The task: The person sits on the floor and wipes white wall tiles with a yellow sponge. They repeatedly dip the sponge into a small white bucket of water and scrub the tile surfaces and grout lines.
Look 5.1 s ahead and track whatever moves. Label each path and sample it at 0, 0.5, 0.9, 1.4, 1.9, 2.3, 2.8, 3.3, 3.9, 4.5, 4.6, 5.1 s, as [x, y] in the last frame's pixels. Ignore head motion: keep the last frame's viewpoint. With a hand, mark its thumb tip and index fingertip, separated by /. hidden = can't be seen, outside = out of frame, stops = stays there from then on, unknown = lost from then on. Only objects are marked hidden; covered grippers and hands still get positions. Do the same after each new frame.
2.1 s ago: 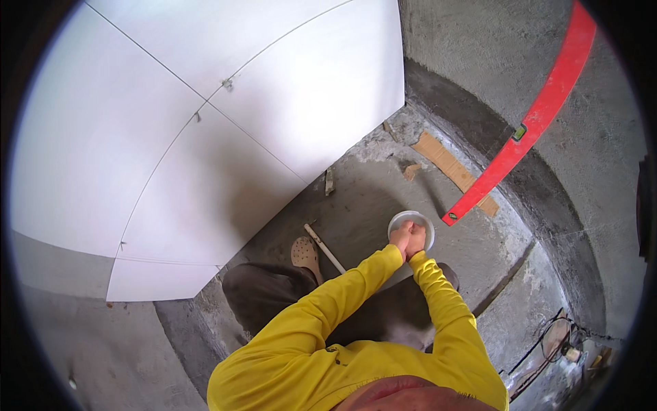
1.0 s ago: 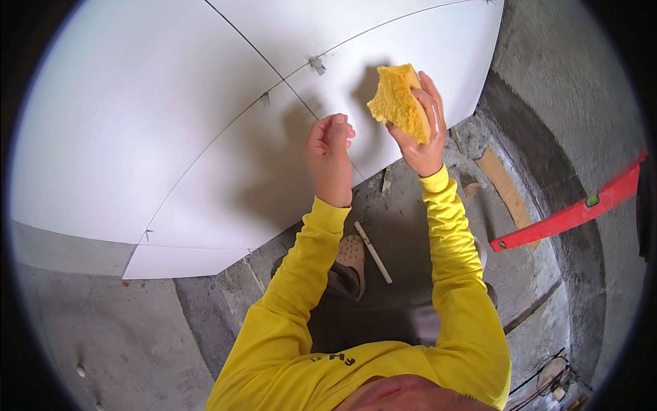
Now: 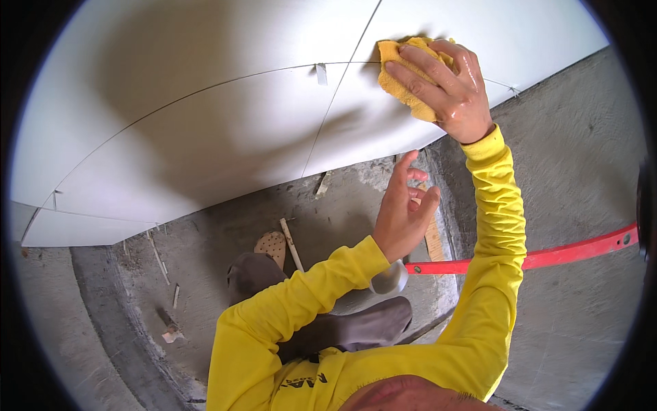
yellow sponge: [411, 76] [409, 75] [406, 70] [393, 94] [368, 94] [375, 94] [361, 92] [343, 88] [357, 108] [336, 103] [325, 129] [345, 123]
left hand: [436, 193]/[414, 153] [439, 191]/[418, 154] [443, 199]/[424, 161] [432, 201]/[416, 160] [439, 221]/[426, 174] [434, 224]/[422, 177] [431, 228]/[420, 176] [432, 228]/[428, 177] [436, 231]/[430, 181] [430, 244]/[420, 189] [428, 244]/[421, 190] [425, 240]/[419, 192]
right hand: [419, 86]/[397, 64] [417, 84]/[402, 64] [412, 82]/[396, 63] [379, 87]/[413, 73] [363, 93]/[378, 71] [373, 89]/[395, 74] [354, 90]/[374, 67] [335, 96]/[356, 72] [350, 117]/[367, 89] [328, 115]/[337, 90] [330, 138]/[330, 117] [345, 153]/[359, 121]

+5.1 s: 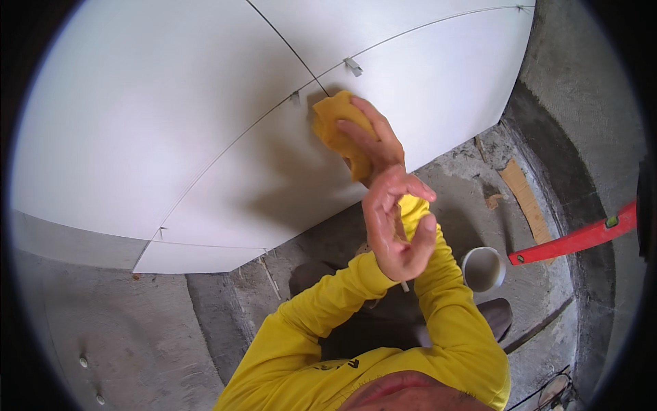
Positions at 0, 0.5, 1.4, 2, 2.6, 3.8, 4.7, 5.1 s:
yellow sponge: [341, 129] [322, 119] [396, 171] [416, 75] [372, 55] [401, 42] [393, 89] [327, 146]
left hand: [433, 215]/[391, 164] [437, 231]/[395, 180] [392, 180]/[372, 141] [363, 91]/[370, 92] [369, 70]/[375, 69] [364, 71]/[374, 72] [376, 160]/[398, 161] [410, 199]/[417, 189]
right hand: [355, 153]/[351, 122] [330, 136]/[315, 106] [425, 222]/[437, 165] [419, 87]/[414, 60] [381, 60]/[346, 52] [413, 46]/[388, 25] [392, 96]/[404, 72] [342, 153]/[331, 129]

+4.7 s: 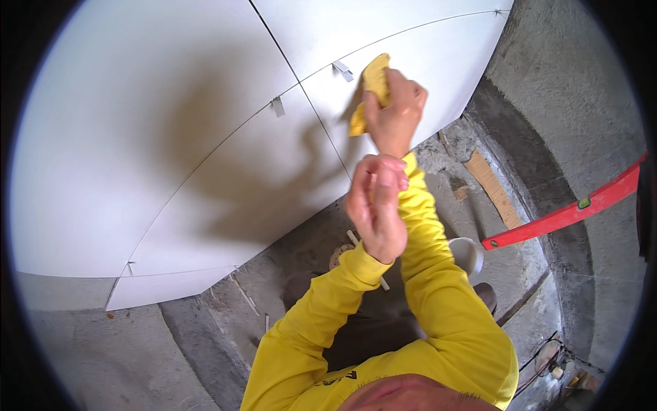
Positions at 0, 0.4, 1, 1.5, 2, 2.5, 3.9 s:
yellow sponge: [372, 90] [304, 154] [334, 153] [284, 78] [321, 97] [309, 140] [341, 182]
left hand: [376, 171]/[395, 169] [416, 210]/[419, 197] [295, 189]/[296, 167] [284, 121]/[292, 110] [287, 123]/[292, 114] [279, 140]/[271, 128] [259, 157]/[255, 146]
right hand: [370, 97]/[385, 73] [319, 161]/[310, 135] [343, 151]/[321, 125] [294, 103]/[270, 99] [350, 103]/[306, 93] [323, 121]/[313, 98] [355, 161]/[356, 136]

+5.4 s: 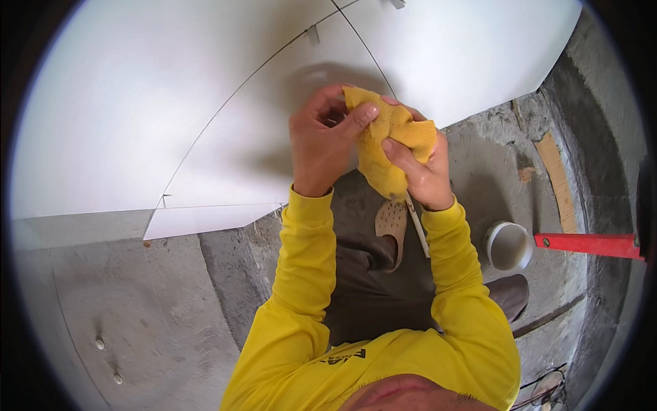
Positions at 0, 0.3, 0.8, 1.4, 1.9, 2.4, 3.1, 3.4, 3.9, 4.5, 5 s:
yellow sponge: [388, 140] [378, 68] [305, 76] [274, 96] [276, 105] [288, 123] [408, 65] [235, 215] [378, 150] [308, 195] [471, 111]
left hand: [367, 105]/[349, 84] [307, 88]/[283, 80] [273, 108]/[233, 95] [246, 139]/[197, 134] [248, 160]/[193, 148] [266, 161]/[204, 145] [248, 158]/[197, 143] [351, 219]/[270, 172] [518, 273]/[531, 265] [511, 278]/[528, 263] [513, 257]/[524, 231]
right hand: [389, 138]/[393, 103] [360, 71]/[382, 43] [299, 84]/[310, 55] [283, 111]/[275, 89] [285, 124]/[276, 96] [307, 125]/[299, 104] [394, 75]/[414, 56] [266, 216]/[258, 211] [372, 160]/[382, 137] [312, 197]/[305, 190] [481, 108]/[491, 99]

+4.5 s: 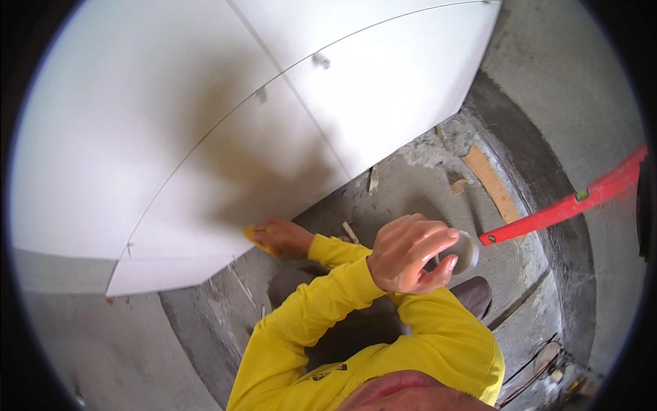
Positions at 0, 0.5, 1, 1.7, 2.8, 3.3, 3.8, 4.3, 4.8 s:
yellow sponge: [259, 239] [389, 142] [445, 116] [507, 99] [503, 17] [498, 19] [494, 16] [491, 22] [513, 17]
left hand: [447, 256]/[449, 232] [443, 240]/[441, 214] [383, 148]/[377, 136] [393, 252]/[388, 244] [482, 14]/[487, 21] [488, 28]/[483, 32] [491, 39]/[479, 36] [497, 36]/[486, 32] [483, 35]/[481, 39]
right hand: [263, 241]/[255, 235] [397, 137]/[406, 128] [447, 112]/[451, 118] [507, 96]/[511, 98] [492, 2]/[491, 11] [489, 7]/[489, 15] [499, 22]/[490, 7] [495, 27]/[492, 21] [513, 10]/[512, 8]

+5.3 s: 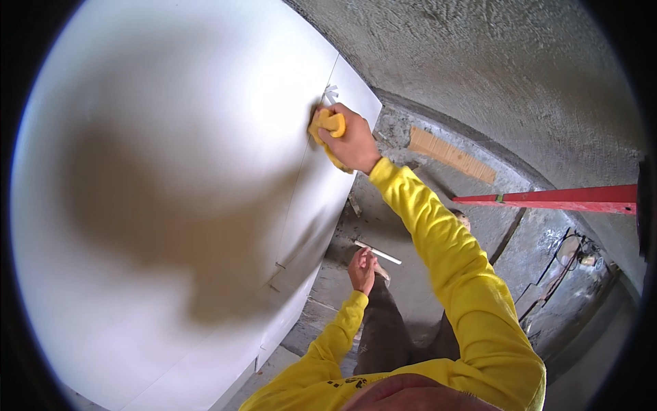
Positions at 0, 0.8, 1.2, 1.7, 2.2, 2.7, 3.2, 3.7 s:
yellow sponge: [326, 130] [321, 106] [318, 119] [330, 91] [340, 135] [357, 101] [354, 103] [324, 99]
left hand: [371, 253]/[368, 248] [370, 286]/[367, 279] [371, 283]/[366, 273] [370, 286]/[365, 277] [359, 279]/[352, 269] [338, 110]/[343, 107] [323, 87]/[320, 83] [316, 80]/[313, 81]
right hand: [324, 125]/[328, 110] [317, 124]/[323, 99] [312, 128]/[321, 109] [327, 102]/[335, 87] [338, 143]/[346, 125] [356, 100]/[361, 87] [352, 103]/[359, 91] [317, 107]/[325, 89]

